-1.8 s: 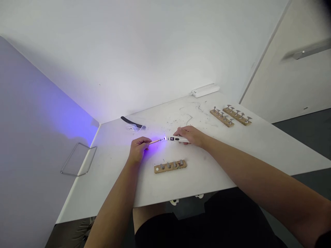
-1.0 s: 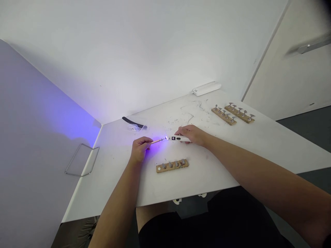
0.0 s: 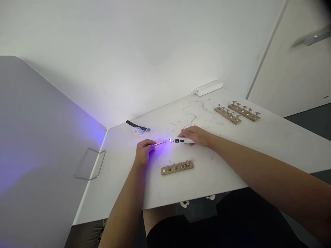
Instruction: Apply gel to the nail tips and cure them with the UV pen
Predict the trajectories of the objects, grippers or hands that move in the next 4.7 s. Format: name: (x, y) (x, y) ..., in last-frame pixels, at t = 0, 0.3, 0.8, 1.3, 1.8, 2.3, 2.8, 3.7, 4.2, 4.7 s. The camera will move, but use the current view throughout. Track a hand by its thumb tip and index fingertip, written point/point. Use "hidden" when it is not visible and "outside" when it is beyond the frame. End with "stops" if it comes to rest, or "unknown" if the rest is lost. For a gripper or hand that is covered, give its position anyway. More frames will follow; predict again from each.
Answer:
left hand: (154, 147)/(155, 144) (153, 146)/(154, 145) (151, 145)/(151, 142) (151, 145)/(151, 143) (150, 145)/(149, 143) (149, 144)/(149, 144) (147, 142)/(148, 144) (151, 143)/(150, 144) stops

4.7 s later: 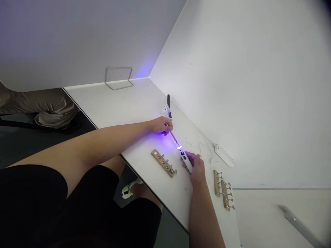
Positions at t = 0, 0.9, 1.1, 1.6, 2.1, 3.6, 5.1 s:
right hand: (197, 153)/(183, 152) (197, 153)/(183, 153) (197, 154)/(183, 153) (196, 154)/(183, 152) (197, 154)/(184, 152) (196, 153)/(184, 153) (189, 167)/(184, 155)

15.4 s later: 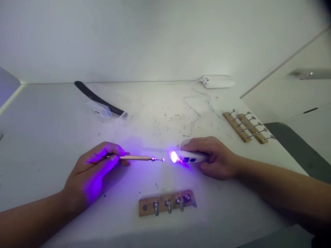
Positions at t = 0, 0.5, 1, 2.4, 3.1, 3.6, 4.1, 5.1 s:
white UV curing pen: (192, 158) (190, 157) (186, 156) (187, 155) (193, 162) (194, 165) (189, 165) (181, 172)
rose-gold holder rod: (128, 157) (131, 158) (132, 156) (132, 153) (119, 150) (120, 150) (119, 152) (119, 156)
nail tip on a small metal stand: (158, 159) (160, 159) (161, 156) (160, 153) (147, 146) (146, 145) (145, 148) (144, 156)
left hand: (118, 156)/(123, 155) (123, 154)/(124, 154) (124, 157)/(126, 154) (120, 155)/(125, 151) (108, 152)/(109, 150) (107, 152)/(106, 150) (107, 152)/(105, 151) (109, 152)/(105, 154)
right hand: (198, 162)/(180, 152) (199, 161)/(178, 151) (195, 162)/(174, 152) (197, 159)/(176, 152) (195, 160)/(180, 144) (196, 160)/(182, 143) (194, 159)/(185, 140) (186, 164)/(182, 147)

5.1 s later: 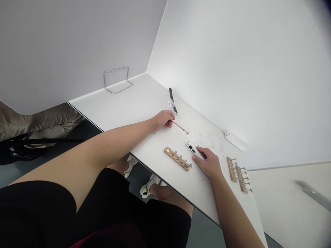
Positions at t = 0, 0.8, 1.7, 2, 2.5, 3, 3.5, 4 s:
nail tip on a small metal stand: (186, 132) (188, 128) (188, 127) (189, 128) (188, 128) (181, 142) (170, 147) (168, 150)
right hand: (195, 156)/(196, 148) (189, 133)/(192, 123) (184, 127)/(188, 120) (184, 127)/(189, 118) (183, 127)/(189, 117) (176, 143)/(175, 137) (171, 148)/(169, 147) (171, 150)/(171, 151)

